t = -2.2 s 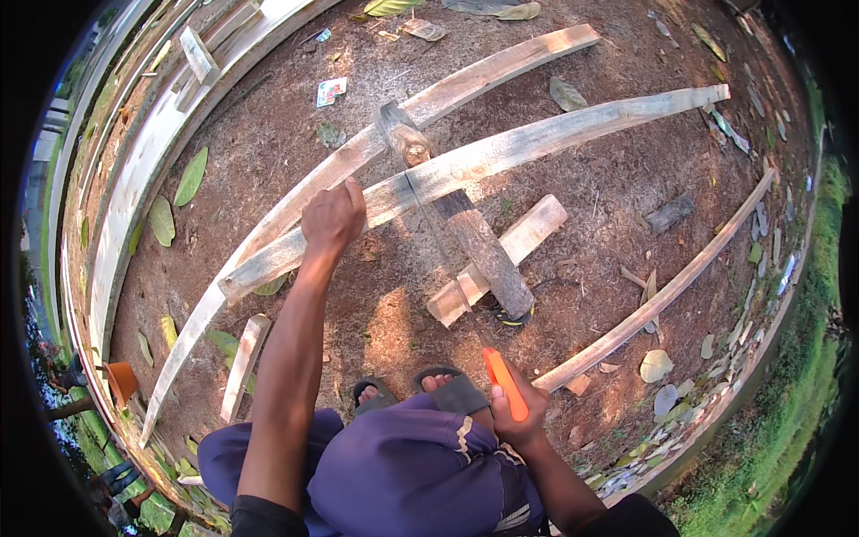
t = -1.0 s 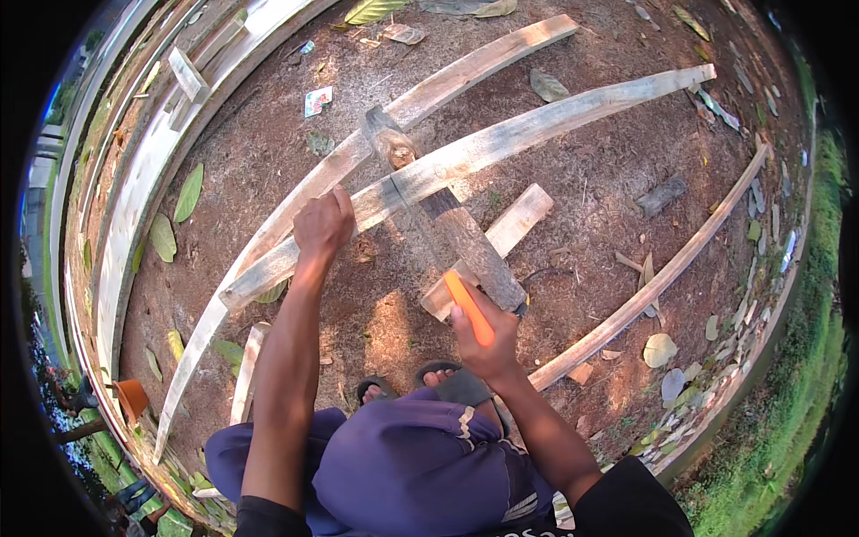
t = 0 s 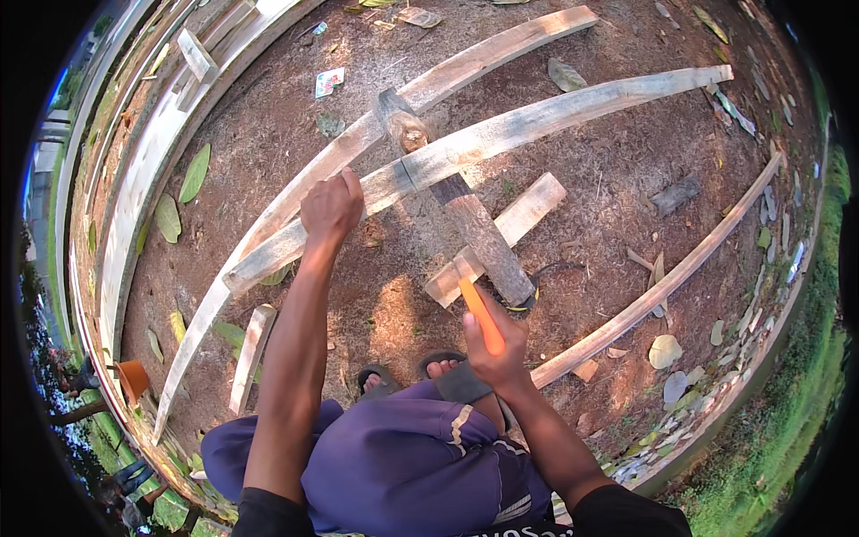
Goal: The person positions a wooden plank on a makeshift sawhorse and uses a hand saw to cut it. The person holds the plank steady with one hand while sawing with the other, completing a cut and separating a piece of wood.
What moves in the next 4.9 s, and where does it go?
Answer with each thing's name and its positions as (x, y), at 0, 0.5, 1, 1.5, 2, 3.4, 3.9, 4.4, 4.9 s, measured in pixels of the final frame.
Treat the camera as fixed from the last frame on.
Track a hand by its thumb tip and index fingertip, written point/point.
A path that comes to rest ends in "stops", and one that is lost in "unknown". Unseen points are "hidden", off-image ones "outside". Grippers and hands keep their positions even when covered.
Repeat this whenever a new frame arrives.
hand saw with orange handle: (467, 287) (417, 158) (423, 187) (469, 308) (473, 322) (426, 199) (482, 335) (481, 336) (435, 195)
left hand: (352, 169)/(350, 200) (357, 167)/(353, 196) (350, 170)/(353, 204) (345, 177)/(349, 200) (347, 183)/(352, 202) (347, 179)/(350, 196) (341, 181)/(346, 202) (345, 187)/(351, 201) (349, 174)/(354, 189)
right hand: (463, 291)/(468, 259) (428, 220)/(433, 188) (428, 242)/(435, 212) (469, 328)/(473, 290) (467, 336)/(473, 296) (436, 259)/(442, 223) (478, 350)/(482, 312) (474, 347)/(482, 308) (446, 252)/(451, 218)

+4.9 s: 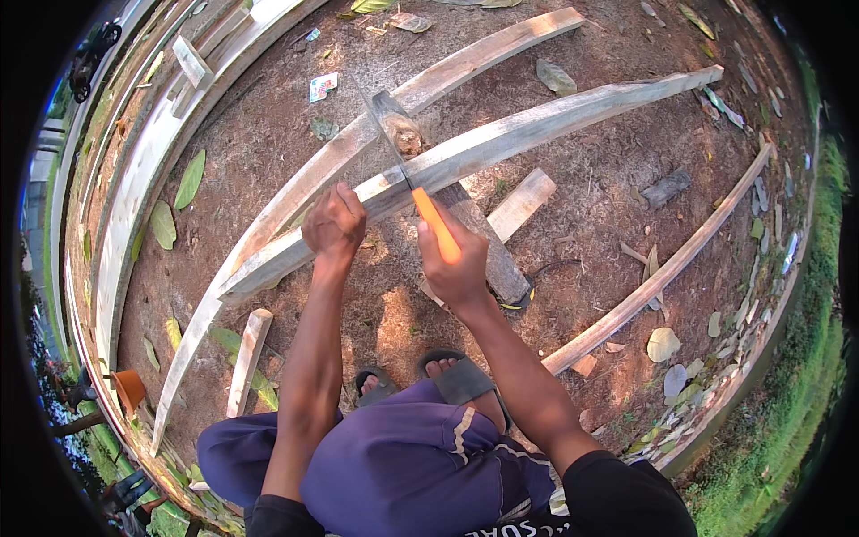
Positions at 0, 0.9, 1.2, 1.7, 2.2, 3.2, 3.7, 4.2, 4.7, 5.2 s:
hand saw with orange handle: (419, 196) (405, 188) (473, 336) (481, 338) (482, 347) (401, 177) (409, 195) (462, 317) (460, 306) (392, 158)
long pale wooden plank with grey stains: (486, 145) (478, 137) (470, 139) (472, 136) (467, 133) (478, 128) (472, 128) (452, 131) (457, 134) (472, 130)
left hand: (335, 182)/(340, 196) (339, 177)/(336, 198) (342, 175)/(333, 190) (352, 213)/(343, 188) (341, 216)/(336, 195) (350, 207)/(338, 182) (348, 213)/(337, 185) (340, 220)/(329, 193) (345, 220)/(334, 192) (355, 212)/(341, 185)
right hand: (432, 250)/(435, 217) (417, 239)/(423, 209) (478, 369)/(485, 334) (484, 370)/(487, 331) (474, 350)/(475, 314) (418, 234)/(423, 199) (419, 244)/(421, 212) (461, 332)/(463, 293) (452, 311)/(457, 274) (412, 218)/(415, 184)

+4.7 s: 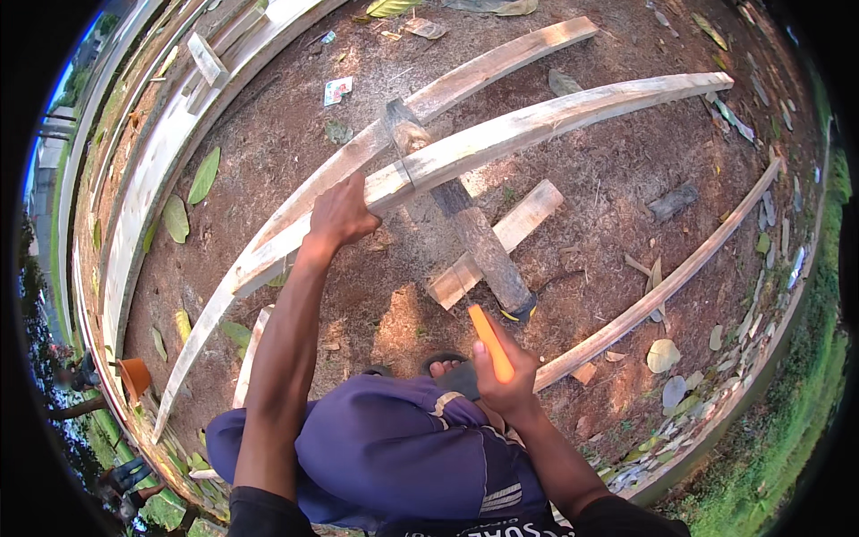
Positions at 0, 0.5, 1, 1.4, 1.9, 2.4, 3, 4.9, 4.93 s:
hand saw with orange handle: (476, 314) (422, 163) (434, 220) (440, 224) (485, 337) (473, 292) (447, 241) (444, 224) (435, 175)
long pale wooden plank with grey stains: (486, 142) (502, 140) (494, 144) (495, 138) (482, 136) (491, 134) (492, 131) (495, 124) (507, 118)
left hand: (369, 218)/(360, 189) (379, 212)/(368, 183) (375, 216)/(363, 190) (372, 209)/(364, 184) (364, 211)/(357, 183) (370, 208)/(366, 177) (366, 203)/(366, 178) (388, 190)/(365, 173) (395, 186)/(370, 168)
right hand: (469, 318)/(477, 283) (437, 224)/(442, 191) (445, 265)/(451, 229) (453, 268)/(459, 236) (482, 346)/(486, 311) (467, 300)/(472, 267) (458, 283)/(461, 251) (465, 287)/(468, 260) (451, 244)/(457, 221)

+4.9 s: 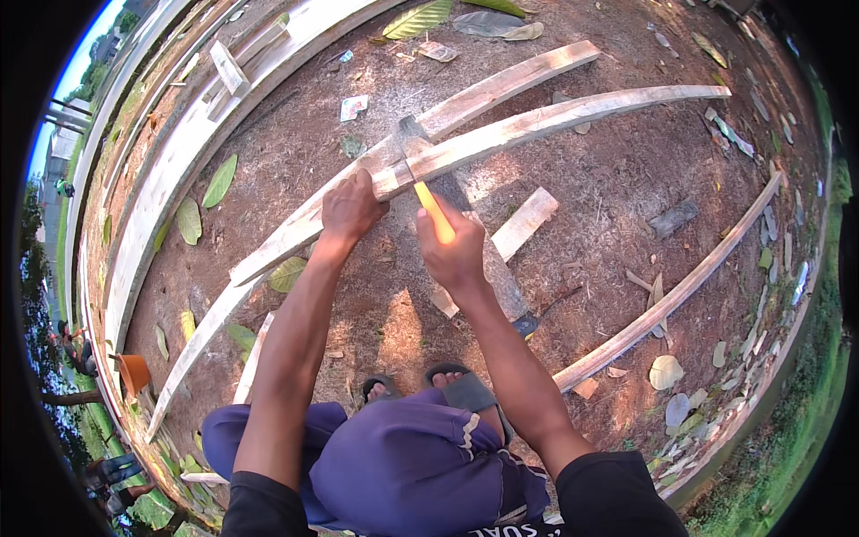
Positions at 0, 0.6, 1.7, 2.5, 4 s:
hand saw with orange handle: (421, 189) (449, 287) (405, 179) (406, 168) (407, 171)
long pale wooden plank with grey stains: (489, 137) (466, 144) (472, 137) stops
left hand: (387, 205)/(364, 188) (371, 215)/(347, 200) (374, 203)/(351, 181) stops
right hand: (438, 253)/(443, 232) (451, 313)/(457, 278) (412, 217)/(416, 199) (410, 200)/(415, 180) (414, 194)/(416, 174)

